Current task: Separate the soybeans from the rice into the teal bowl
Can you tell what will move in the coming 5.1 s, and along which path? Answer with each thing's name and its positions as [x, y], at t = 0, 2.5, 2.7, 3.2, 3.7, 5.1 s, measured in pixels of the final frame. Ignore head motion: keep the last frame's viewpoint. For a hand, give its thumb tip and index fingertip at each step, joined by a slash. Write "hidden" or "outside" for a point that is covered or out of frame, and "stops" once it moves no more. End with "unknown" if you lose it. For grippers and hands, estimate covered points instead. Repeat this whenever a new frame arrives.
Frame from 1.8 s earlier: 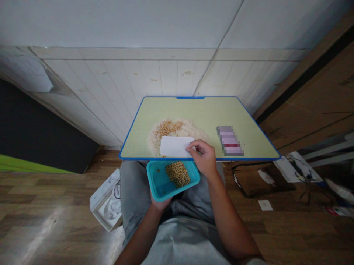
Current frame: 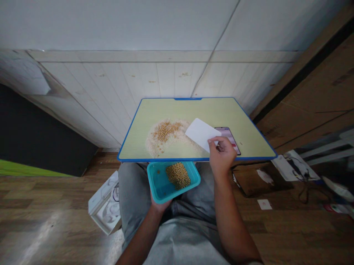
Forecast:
white plastic scraper card: [203, 135] [188, 142] [187, 144] [185, 146] [178, 144] [172, 149]
right hand: [210, 141]/[209, 142] [198, 146]/[196, 147] [197, 147]/[196, 149] [195, 149]/[194, 151] [189, 148]/[186, 149] [184, 152]/[181, 154]

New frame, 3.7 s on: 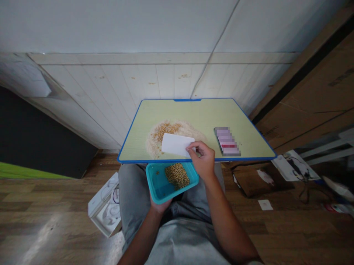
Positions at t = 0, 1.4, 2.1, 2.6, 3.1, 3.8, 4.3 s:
white plastic scraper card: [178, 145] [172, 150] [175, 149] [177, 145] [181, 135] [185, 129] [194, 122]
right hand: [189, 149]/[186, 150] [184, 153]/[181, 155] [186, 152]/[183, 154] [188, 150]/[186, 151] [190, 140]/[188, 142] [194, 133]/[192, 134] [201, 134]/[199, 126]

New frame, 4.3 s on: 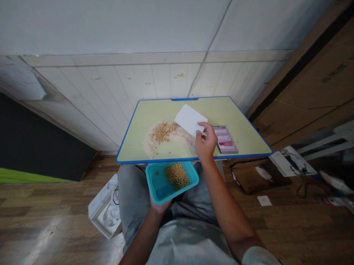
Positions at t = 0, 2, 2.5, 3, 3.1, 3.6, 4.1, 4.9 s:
white plastic scraper card: [191, 121] [189, 122] [190, 123] [186, 128] [186, 128] [184, 128] [185, 128] [181, 134]
right hand: [198, 133]/[196, 125] [192, 133]/[202, 120] [197, 132]/[197, 124] [196, 135]/[191, 127] [195, 135]/[191, 127] [193, 136]/[189, 129] [193, 135]/[190, 129] [191, 139]/[187, 132]

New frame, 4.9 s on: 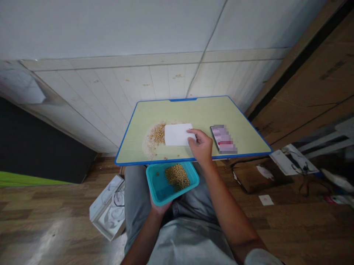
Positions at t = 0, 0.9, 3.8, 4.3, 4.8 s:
white plastic scraper card: [179, 135] [186, 128] [170, 137] [170, 138] [170, 141]
right hand: [190, 139]/[185, 133] [194, 135]/[192, 129] [182, 137]/[178, 134] [181, 138]/[178, 135] [182, 141]/[178, 137]

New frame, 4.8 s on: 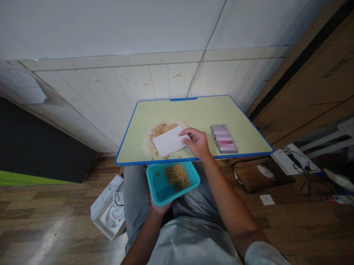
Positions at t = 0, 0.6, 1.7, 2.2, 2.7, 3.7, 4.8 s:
white plastic scraper card: [170, 141] [172, 141] [177, 141] [179, 141] [182, 140] [182, 139] [175, 136]
right hand: [182, 140]/[178, 137] [184, 140]/[181, 136] [190, 138]/[186, 135] [191, 137]/[188, 135] [194, 135]/[191, 134] [194, 134]/[192, 133] [186, 135]/[184, 134]

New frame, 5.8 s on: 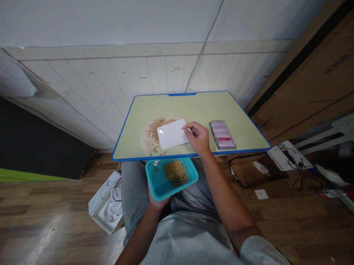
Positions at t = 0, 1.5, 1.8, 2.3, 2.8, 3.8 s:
white plastic scraper card: [173, 134] [172, 135] [172, 135] [172, 135] [172, 136] [179, 127]
right hand: [184, 131]/[182, 131] [184, 132]/[182, 131] [184, 132]/[182, 131] [184, 133]/[181, 132] [183, 132]/[182, 132] [191, 127]/[189, 126]

